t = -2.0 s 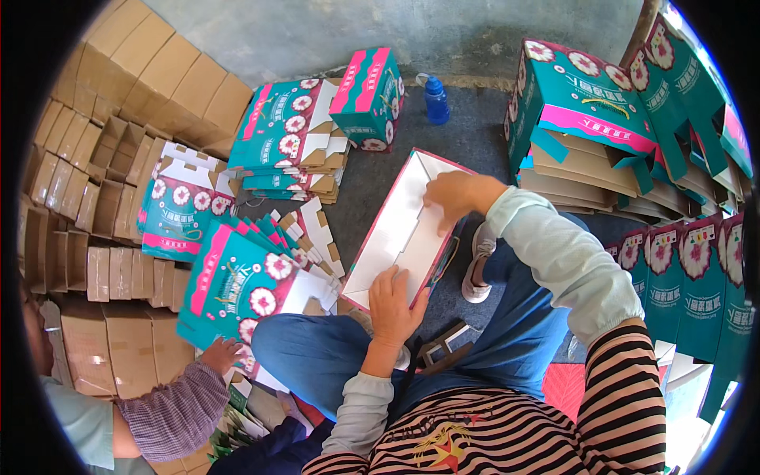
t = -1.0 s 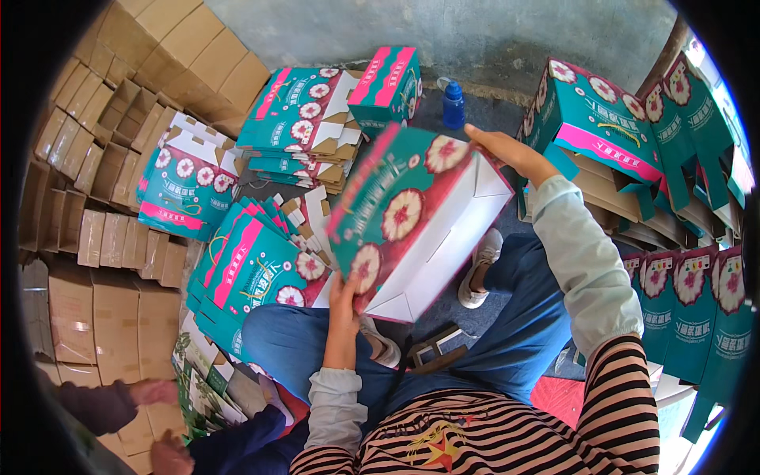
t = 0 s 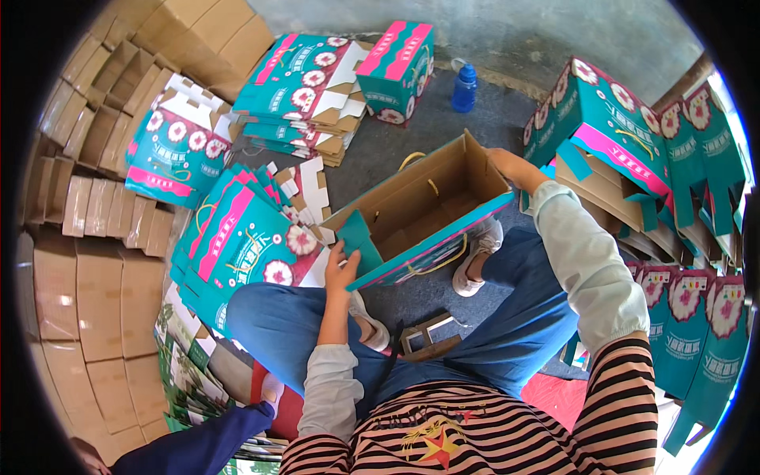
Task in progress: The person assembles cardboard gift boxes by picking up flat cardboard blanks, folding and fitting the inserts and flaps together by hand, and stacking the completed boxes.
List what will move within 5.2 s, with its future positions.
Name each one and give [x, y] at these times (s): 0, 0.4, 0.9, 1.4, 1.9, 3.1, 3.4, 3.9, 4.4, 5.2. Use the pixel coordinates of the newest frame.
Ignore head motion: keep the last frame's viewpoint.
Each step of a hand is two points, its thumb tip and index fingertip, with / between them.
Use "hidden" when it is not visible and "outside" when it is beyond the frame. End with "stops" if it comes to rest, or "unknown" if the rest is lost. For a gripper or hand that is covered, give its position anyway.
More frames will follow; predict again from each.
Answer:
teal and pink gift box: [422, 216] [414, 222] [409, 218] [400, 213] [401, 208] [414, 210] [414, 210] [414, 218] [418, 219] [412, 223]
left hand: [354, 252]/[343, 243] [358, 254]/[338, 241] [377, 252]/[351, 237] [376, 247]/[356, 234] [364, 239]/[350, 230] [355, 230]/[348, 199] [359, 235]/[343, 204] [366, 249]/[347, 212] [374, 255]/[353, 215] [377, 240]/[357, 207]
right hand: [473, 142]/[462, 155] [472, 136]/[463, 155] [455, 138]/[465, 154] [433, 171]/[447, 170] [451, 165]/[454, 162] [450, 155]/[454, 144] [458, 160]/[457, 146] [454, 158]/[447, 138] [458, 167]/[454, 150] [454, 162]/[454, 158]

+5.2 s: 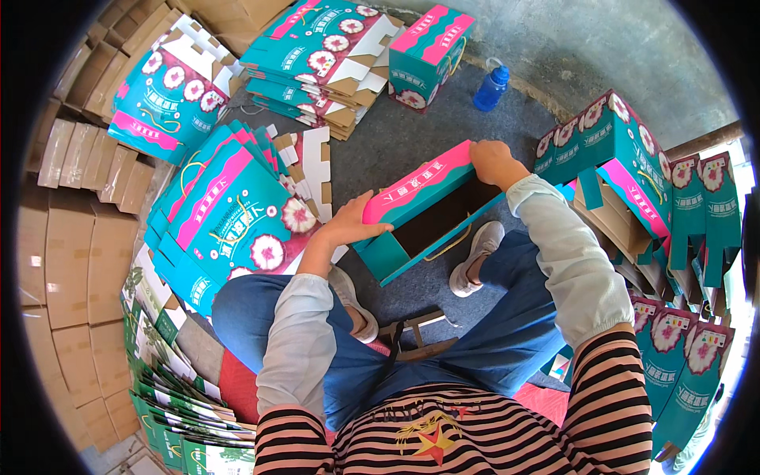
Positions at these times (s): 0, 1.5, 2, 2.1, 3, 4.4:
left hand: [391, 227]/[370, 187] [362, 256]/[360, 248] [347, 224]/[363, 235] [352, 226]/[363, 236] [361, 233]/[347, 241] [358, 228]/[376, 249]
right hand: [480, 160]/[480, 156] [449, 189]/[428, 159] [435, 170]/[426, 152] [437, 171]/[426, 154] [468, 177]/[468, 174] [468, 185]/[482, 173]

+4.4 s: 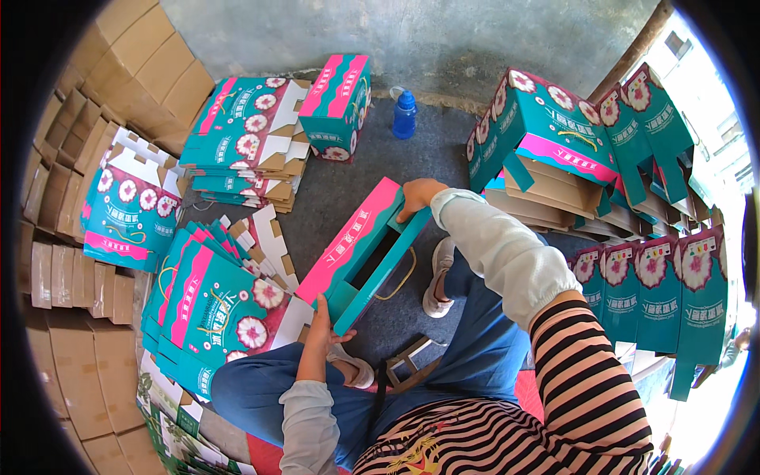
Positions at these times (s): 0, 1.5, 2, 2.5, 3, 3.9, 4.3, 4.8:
teal and pink gift box: [366, 255] [585, 111] stops
teal and pink gift box: [222, 315] [222, 315] [222, 315] [222, 315] [222, 315] [239, 317] [231, 321] [228, 318]
left hand: [318, 290]/[344, 302] [546, 127]/[526, 99] [510, 158]/[492, 123] [298, 332]/[262, 308] [279, 348]/[260, 340] [282, 386]/[289, 381] [265, 392]/[267, 387] [263, 388]/[270, 383]
right hand: [402, 217]/[413, 200] [612, 169]/[633, 171] [627, 194]/[639, 188] [560, 192]/[554, 176] [441, 263]/[431, 248] [432, 263]/[422, 248] [425, 263]/[414, 247] [420, 264]/[411, 248]

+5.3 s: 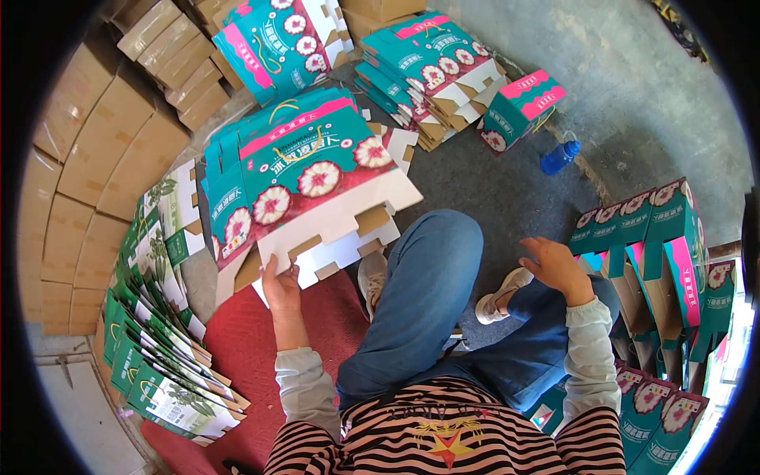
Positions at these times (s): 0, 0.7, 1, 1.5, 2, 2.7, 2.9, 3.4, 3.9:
teal and pink gift box: [303, 172] [402, 122] [523, 180] [516, 225] [489, 234] [515, 216] [514, 211] [519, 210] [524, 221]
left hand: [273, 253]/[273, 247] [396, 126]/[376, 109] [515, 207]/[504, 189] [476, 273]/[481, 219] [479, 245]/[474, 221] [468, 251]/[475, 224] [461, 244]/[466, 218] [463, 253]/[486, 225] [482, 280]/[494, 245]
right hand: [526, 258]/[526, 241] [521, 227]/[507, 211] [561, 193]/[542, 179] [567, 213]/[552, 215] [533, 220]/[527, 220] [568, 188]/[572, 183] [562, 186]/[573, 174] [549, 181]/[558, 157] [552, 175]/[567, 154]

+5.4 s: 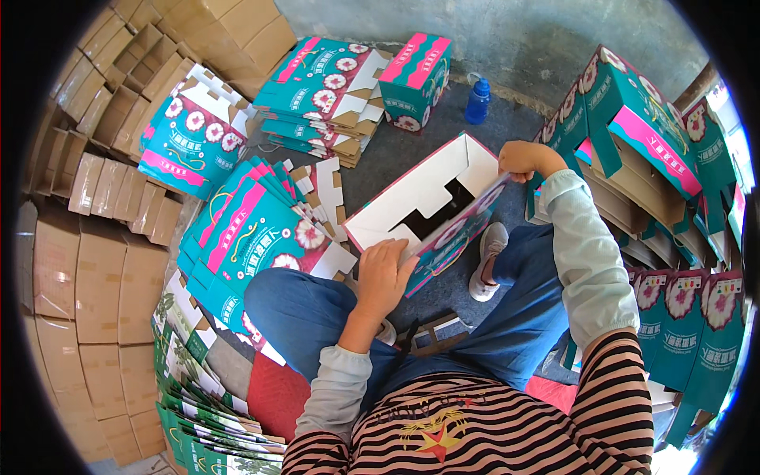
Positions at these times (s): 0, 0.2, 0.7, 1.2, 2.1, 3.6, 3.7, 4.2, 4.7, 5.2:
teal and pink gift box: [430, 208] [437, 212] [442, 213] [442, 213] [435, 222] [432, 222] [427, 224] [423, 222] [425, 219] [431, 221]
left hand: [409, 260]/[406, 238] [415, 252]/[396, 227] [444, 269]/[424, 239] [444, 270]/[428, 243] [351, 240]/[379, 247] [351, 226]/[357, 236] [346, 226]/[349, 235] [347, 231]/[347, 226] [392, 245]/[371, 233] [389, 249]/[374, 234]
right hand: [507, 166]/[512, 174] [505, 170]/[504, 174] [482, 234]/[461, 204] [487, 237]/[466, 212] [486, 136]/[491, 160] [483, 161]/[489, 176] [478, 166]/[487, 173] [459, 171]/[470, 157] [455, 161]/[472, 138] [453, 166]/[473, 151]

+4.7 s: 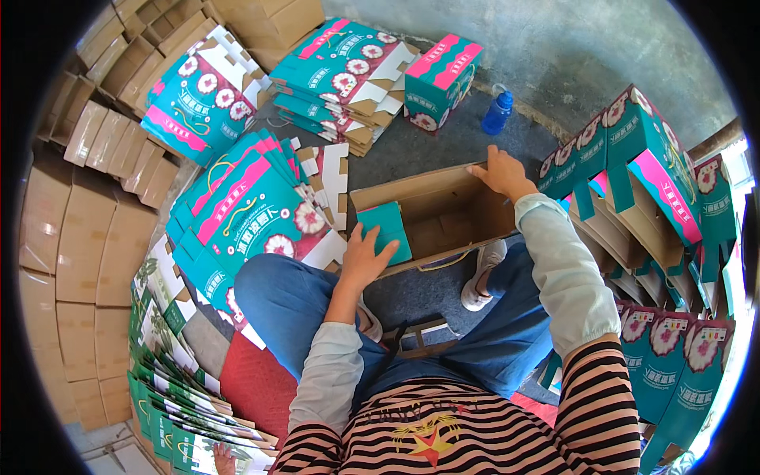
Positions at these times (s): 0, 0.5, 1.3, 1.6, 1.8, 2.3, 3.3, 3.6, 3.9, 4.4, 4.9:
teal and pink gift box: [433, 220] [439, 223] [428, 229] [432, 228] [432, 229] [429, 227] [430, 229] [430, 229] [430, 225] [447, 175] [670, 141]
left hand: [396, 242]/[375, 225] [392, 245]/[378, 226] [377, 246]/[359, 223] [387, 241]/[375, 204] [388, 239]/[379, 204] [388, 241]/[385, 207] [387, 239]/[382, 208] [359, 219]/[361, 211] [381, 231]/[372, 238] [383, 217]/[379, 217] [601, 134]/[592, 90]
right hand: [472, 167]/[492, 148] [471, 173]/[491, 160] [475, 213]/[472, 180] [472, 214]/[468, 176] [472, 215]/[469, 175] [477, 211]/[477, 185] [485, 236]/[489, 217] [478, 222]/[487, 196] [476, 214]/[497, 194] [507, 168]/[531, 138] [694, 217]/[711, 218]

